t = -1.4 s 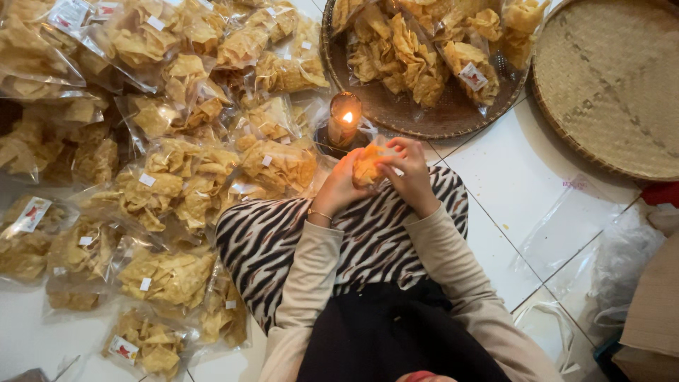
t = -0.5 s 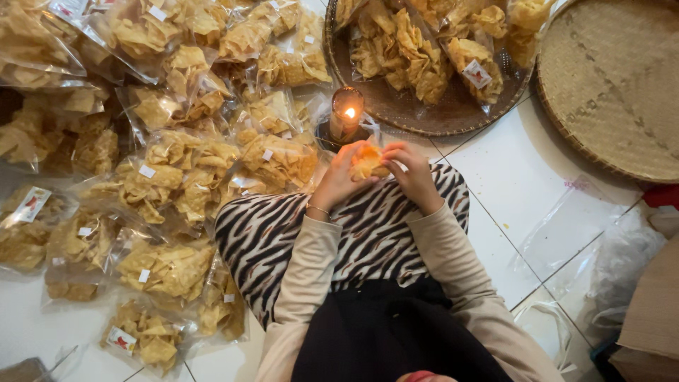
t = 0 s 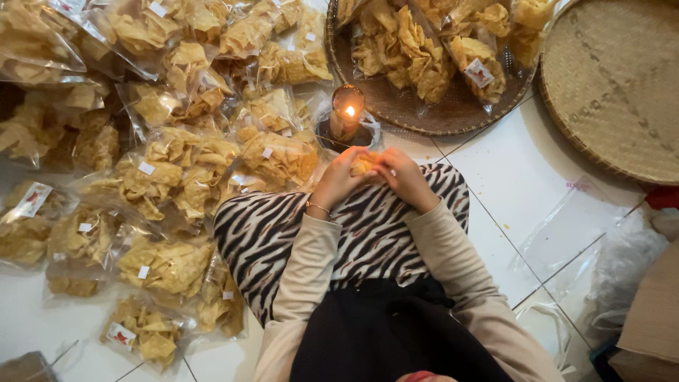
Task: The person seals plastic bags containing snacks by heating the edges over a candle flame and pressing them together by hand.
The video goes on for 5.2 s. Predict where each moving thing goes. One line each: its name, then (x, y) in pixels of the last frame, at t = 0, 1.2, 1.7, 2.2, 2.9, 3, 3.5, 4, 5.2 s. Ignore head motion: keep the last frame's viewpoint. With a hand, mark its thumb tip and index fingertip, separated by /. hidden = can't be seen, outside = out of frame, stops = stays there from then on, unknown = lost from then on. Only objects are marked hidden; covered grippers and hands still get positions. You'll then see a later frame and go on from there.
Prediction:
clear plastic bag of yellow chips: (364, 166) (371, 168) (342, 171) (345, 173) (357, 174) (357, 173) (363, 177) (353, 176) (360, 178)
left hand: (374, 173)/(366, 153) (364, 165)/(364, 163) (326, 159)/(324, 156) (321, 158)/(322, 160) (342, 157)/(340, 158) (339, 151)/(339, 153) (346, 166)/(349, 170) (341, 168)/(339, 168) (359, 188)/(357, 171)
right hand: (376, 168)/(378, 164) (389, 155)/(389, 155) (374, 156)/(370, 161) (379, 155)/(375, 161) (394, 155)/(384, 164) (400, 154)/(388, 161) (400, 157)/(394, 164) (366, 188)/(369, 165) (374, 181)/(377, 170)

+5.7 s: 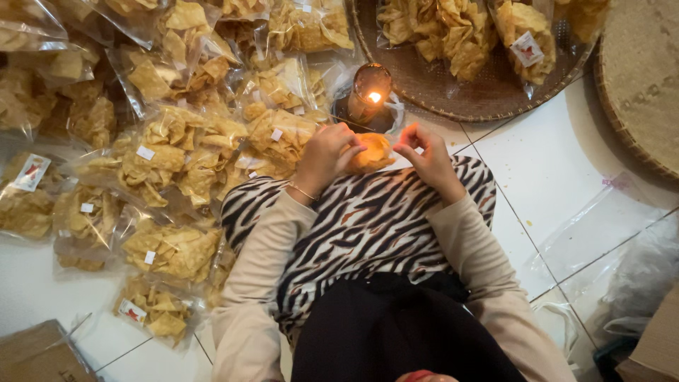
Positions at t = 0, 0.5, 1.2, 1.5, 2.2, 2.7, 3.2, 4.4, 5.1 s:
left hand: (364, 149)/(354, 146) (356, 146)/(338, 143) (370, 163)/(365, 144) (372, 160)/(365, 153) (357, 149)/(352, 144) (353, 148)/(343, 147) (352, 143)/(341, 147) (362, 151)/(357, 148) (343, 142)/(336, 150)
right hand: (395, 146)/(402, 144) (398, 136)/(405, 144) (392, 136)/(395, 148) (392, 135)/(400, 147) (401, 139)/(400, 143) (403, 134)/(404, 142) (371, 152)/(372, 139) (384, 149)/(385, 142) (394, 127)/(402, 141)

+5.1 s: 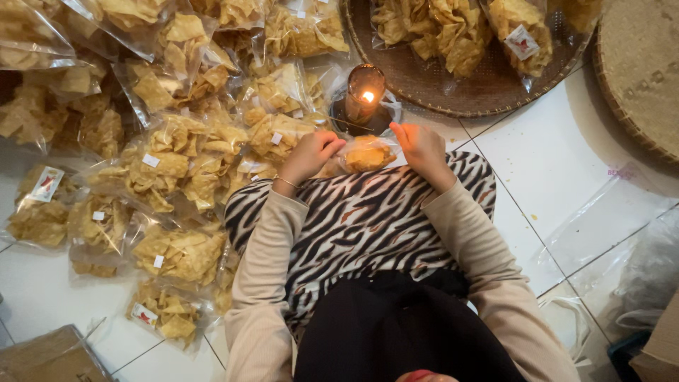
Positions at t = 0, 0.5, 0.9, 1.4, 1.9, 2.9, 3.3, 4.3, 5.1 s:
clear plastic bag of yellow chips: (367, 155) (363, 154) (364, 159) (373, 153) (372, 152) (367, 150) (371, 155) (364, 153) (373, 173)
left hand: (343, 143)/(336, 150) (341, 139)/(336, 145) (356, 151)/(353, 143) (366, 157)/(360, 150) (365, 150)/(358, 144) (333, 127)/(333, 127) (343, 142)/(339, 144) (354, 143)/(348, 139) (377, 131)/(375, 129)
right hand: (394, 126)/(402, 140) (380, 142)/(381, 134) (369, 147)/(373, 140) (378, 154)/(381, 143) (383, 150)/(385, 147) (397, 129)/(403, 141) (399, 129)/(406, 140) (376, 140)/(380, 139) (401, 128)/(404, 124)

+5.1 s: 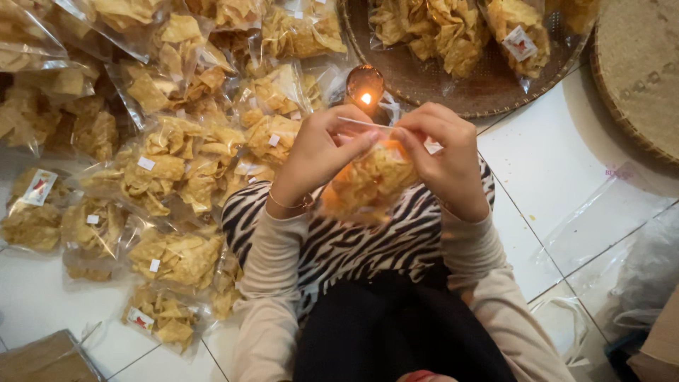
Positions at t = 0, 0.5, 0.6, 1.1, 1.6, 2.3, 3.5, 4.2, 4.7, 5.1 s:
clear plastic bag of yellow chips: (368, 176) (362, 175) (362, 175) (362, 171) (365, 169) (370, 169) (377, 173) (380, 174) stops
left hand: (372, 133)/(371, 131) (360, 113)/(357, 119) (358, 115)/(355, 121) (351, 111)/(349, 114) (354, 107)/(348, 111) (358, 108)/(349, 111) (364, 107)/(356, 111) (369, 106)/(359, 112) stops
right hand: (396, 131)/(399, 126) (381, 116)/(379, 120) (384, 118)/(381, 122) (380, 112)/(380, 118) (382, 108)/(383, 114) (392, 110)/(390, 113) (405, 121)/(405, 122) (410, 123)/(411, 125) stops

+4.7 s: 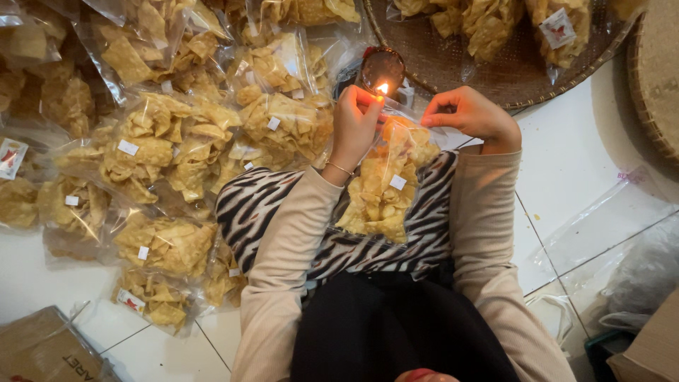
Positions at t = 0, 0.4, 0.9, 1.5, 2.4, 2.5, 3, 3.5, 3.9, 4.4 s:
clear plastic bag of yellow chips: (388, 177) (388, 179) (392, 190) (393, 191) (381, 174) (377, 172) (373, 168) (370, 166) (368, 164) (364, 163)
left hand: (381, 98)/(372, 104) (381, 100)/(372, 107) (392, 111)/(382, 116) (394, 111)/(384, 117) (369, 104)/(363, 105) (367, 101)/(361, 103) (360, 92)/(356, 96) (359, 90)/(351, 94) (354, 88)/(347, 93) (350, 87)/(344, 92)
right hand: (427, 123)/(427, 124) (427, 126)/(425, 127) (423, 143)/(398, 107) (427, 146)/(401, 107) (402, 107)/(399, 111) (400, 104)/(396, 107) (397, 102)/(392, 106) stops

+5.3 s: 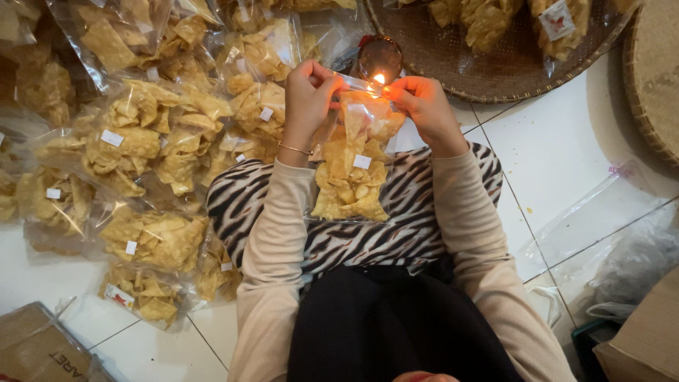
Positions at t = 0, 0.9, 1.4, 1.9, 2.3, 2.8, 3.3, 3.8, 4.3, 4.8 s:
clear plastic bag of yellow chips: (355, 155) (349, 155) (345, 155) (341, 156) (338, 157) (336, 158) (335, 158) (340, 176) (339, 187) (340, 196)
left hand: (338, 76)/(331, 81) (329, 77)/(322, 79) (324, 76)/(316, 80) (318, 77)/(309, 80) (312, 76)/(305, 80) (307, 76)/(301, 80) (306, 77)/(300, 80) (322, 99)/(313, 101) (330, 112)/(323, 117) (342, 126)/(330, 131)
right hand: (388, 92)/(386, 98) (388, 93)/(391, 100) (389, 94)/(393, 100) (386, 95)/(389, 101) (385, 97)/(384, 101) (383, 95)/(382, 100) (383, 96)/(385, 99) (390, 125)/(383, 103) (385, 130)/(369, 112) (370, 144)/(353, 124)

